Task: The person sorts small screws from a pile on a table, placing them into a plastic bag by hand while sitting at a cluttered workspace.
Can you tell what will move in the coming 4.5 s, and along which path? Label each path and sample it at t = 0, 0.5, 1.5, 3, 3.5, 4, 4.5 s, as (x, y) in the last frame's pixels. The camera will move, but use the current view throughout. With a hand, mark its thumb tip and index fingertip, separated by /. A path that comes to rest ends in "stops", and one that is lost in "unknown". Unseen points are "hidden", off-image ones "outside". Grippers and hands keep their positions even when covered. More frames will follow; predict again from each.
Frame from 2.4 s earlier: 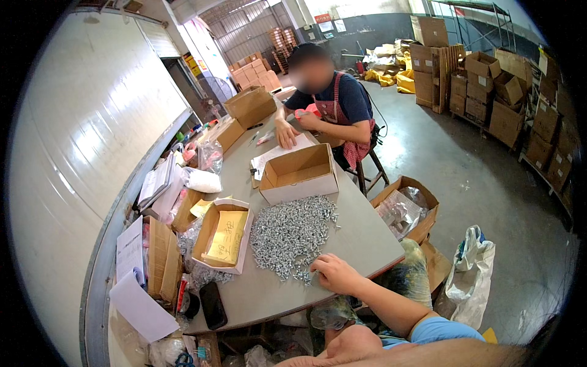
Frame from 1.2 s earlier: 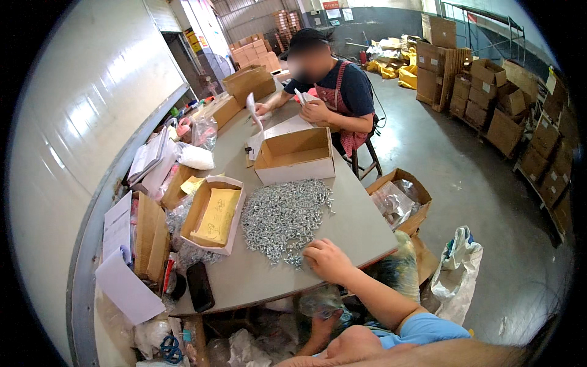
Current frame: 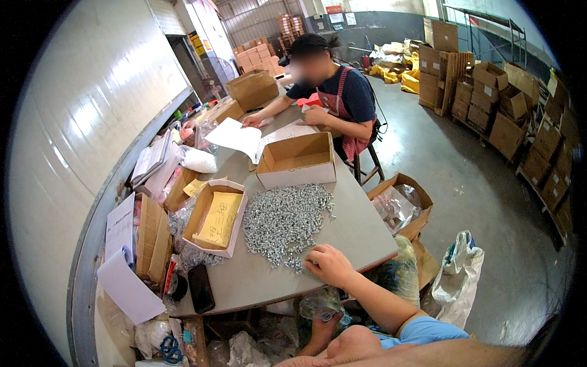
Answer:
left hand: (341, 312)/(334, 308) (342, 312)/(336, 308) (344, 292)/(339, 287) (354, 313)/(353, 303) (354, 314)/(352, 303) (352, 315)/(352, 304) (353, 317)/(351, 310)
right hand: (306, 266)/(309, 260) (309, 269)/(310, 263) (318, 269)/(319, 264) (317, 263)/(317, 260) (319, 263)/(319, 260) (329, 245)/(328, 242) (337, 254)/(332, 247)

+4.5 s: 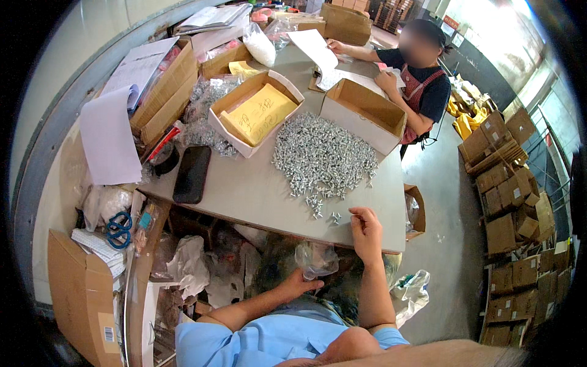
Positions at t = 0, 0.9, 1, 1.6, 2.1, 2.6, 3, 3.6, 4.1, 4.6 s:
small clear zip bag: (310, 276) (312, 293) (311, 294) (314, 277) (315, 277) (315, 277) (315, 276) (311, 273) (282, 277) (299, 264)
small bunch of silver screws: (335, 218) (335, 218) (337, 216) (333, 232) hidden hidden hidden hidden hidden hidden
left hand: (322, 284)/(321, 275) (315, 277)/(319, 284) (317, 279)/(320, 284) (325, 283)/(324, 277) (324, 285)/(325, 275) (325, 285)/(324, 275) (325, 285)/(324, 277) (324, 277)/(319, 270) (286, 299)/(287, 283) (300, 271)/(299, 259)
right hand: (354, 220)/(353, 210) (349, 219)/(346, 209) (349, 220)/(346, 209) (330, 234)/(330, 226) (317, 216)/(326, 208) (323, 234)/(326, 230) (322, 213)/(326, 208) (332, 235)/(333, 233) (301, 280)/(294, 273) (307, 270)/(311, 262)

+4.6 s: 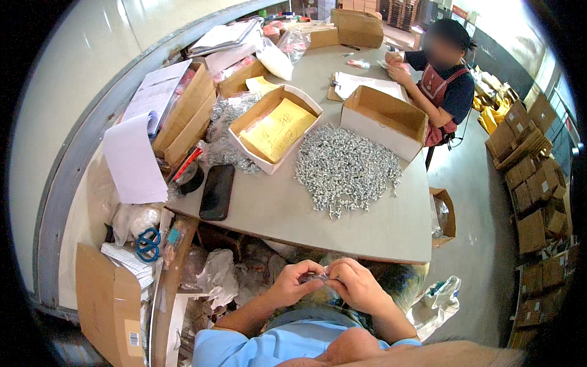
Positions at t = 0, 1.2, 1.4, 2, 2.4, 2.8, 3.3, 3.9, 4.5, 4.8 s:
small clear zip bag: (321, 278) (328, 283) (328, 282) (329, 280) (333, 284) (335, 281) (335, 288) (334, 287) (339, 285) (333, 284)
left hand: (322, 284)/(322, 273) (325, 277)/(322, 275) (321, 271)/(317, 270) (324, 268)/(321, 268) (332, 275)/(327, 271) (329, 268)/(325, 266) (334, 275)/(332, 273) (328, 274)/(323, 271) (331, 279)/(328, 272) (326, 275)/(322, 269)
right hand: (328, 284)/(333, 276) (331, 281)/(334, 276) (334, 279)/(337, 275) (338, 274)/(342, 271) (340, 277)/(342, 272) (346, 275)/(348, 270) (339, 280)/(342, 275) (345, 281)/(348, 277) (346, 280)/(350, 275) (346, 277)/(348, 272)

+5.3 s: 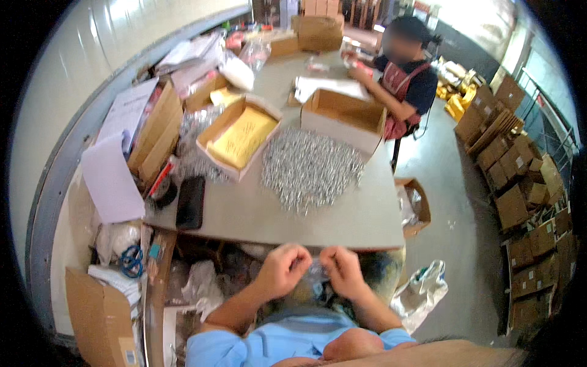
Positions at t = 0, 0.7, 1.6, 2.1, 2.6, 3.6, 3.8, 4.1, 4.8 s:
small clear zip bag: (316, 272) (318, 264) (196, 125) hidden hidden hidden hidden hidden hidden
yellow paper with handwriting: (242, 137) (242, 137) (242, 137) (239, 130) (184, 89) (177, 130) (174, 126) (176, 131) (178, 129)
left hand: (309, 262)/(306, 260) (315, 266)/(311, 263) (205, 138)/(206, 132) (210, 141)/(212, 139) (168, 129)/(165, 121) (188, 153)/(178, 135) (190, 140)/(182, 125) (201, 121)/(203, 119) (185, 127)/(184, 125)
right hand: (323, 262)/(324, 259) (324, 265)/(333, 251) (338, 230)/(344, 230) (338, 235)/(343, 234) stops

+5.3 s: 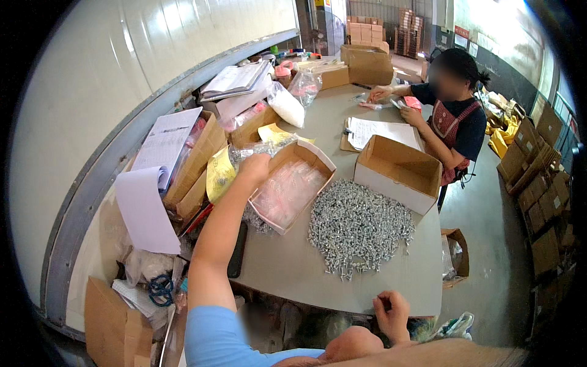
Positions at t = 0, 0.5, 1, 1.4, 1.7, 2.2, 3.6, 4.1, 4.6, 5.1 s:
small clear zip bag: hidden hidden (271, 200) (290, 274) (318, 328) (345, 342) stops
white cardboard box of zip bags: (292, 185) (285, 192) (279, 196) stops
left hand: (271, 166)/(268, 163) (269, 183)/(276, 171) (271, 202)/(272, 198) (296, 262)/(287, 268) (313, 329)/(318, 327) (348, 351)/(348, 345) (358, 346)/(358, 338) stops
right hand: (376, 301)/(382, 298) (378, 301)/(383, 298) (378, 294)/(378, 285) (374, 266)/(368, 246) (370, 296)/(366, 273) (349, 293)/(353, 265) (367, 311)/(366, 301) (374, 291)/(375, 281) (369, 299)/(371, 293) (358, 286)/(366, 282)

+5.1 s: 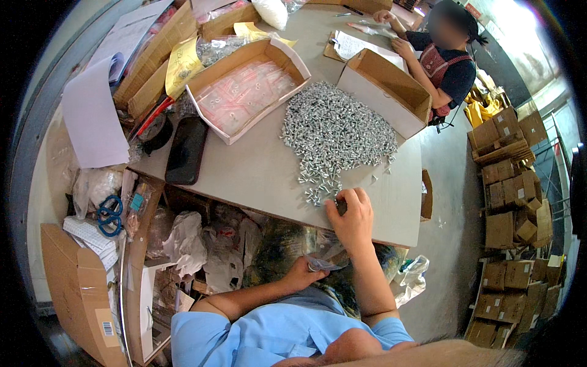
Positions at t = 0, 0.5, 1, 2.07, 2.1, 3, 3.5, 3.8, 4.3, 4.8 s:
small clear zip bag: (316, 265) (317, 266) (317, 265) (315, 259) (315, 259) (311, 261) (313, 258) (235, 74) hidden hidden
left hand: (326, 273)/(326, 267) (326, 274)/(326, 269) (326, 273)/(326, 269) (326, 264)/(322, 256) (326, 263)/(322, 255) (307, 266)/(306, 254) (307, 249)/(304, 246) (229, 67)/(224, 69) (218, 92)/(221, 87) (226, 74)/(228, 71)
right hand: (333, 201)/(342, 197) (340, 200)/(348, 185) (337, 214)/(340, 208) (337, 232)/(339, 229) (337, 230)/(340, 227) (316, 270)/(319, 264) (321, 262)/(324, 256) (341, 235)/(345, 232) (312, 196)/(316, 174) (326, 201)/(340, 177)

